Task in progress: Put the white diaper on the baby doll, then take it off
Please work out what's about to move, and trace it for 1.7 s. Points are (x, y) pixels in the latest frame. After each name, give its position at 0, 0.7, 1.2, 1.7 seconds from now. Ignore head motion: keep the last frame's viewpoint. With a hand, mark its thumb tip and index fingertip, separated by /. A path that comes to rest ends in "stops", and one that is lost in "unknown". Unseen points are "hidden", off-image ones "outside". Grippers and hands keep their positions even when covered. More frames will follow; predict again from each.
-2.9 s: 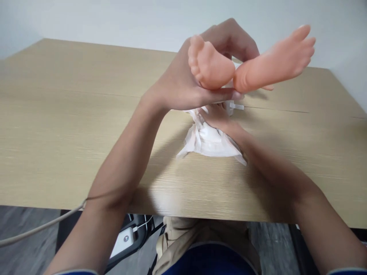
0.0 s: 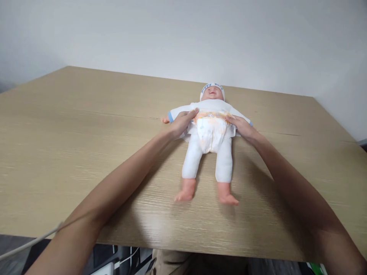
white diaper: (210, 133) (212, 143) (212, 145) (210, 145)
left hand: (203, 108)/(198, 122) (205, 113)/(205, 111) (233, 137)/(228, 128) (230, 139)/(228, 127)
right hand: (224, 116)/(220, 121) (237, 142)/(240, 143) (236, 142)/(244, 147) (227, 124)/(238, 132)

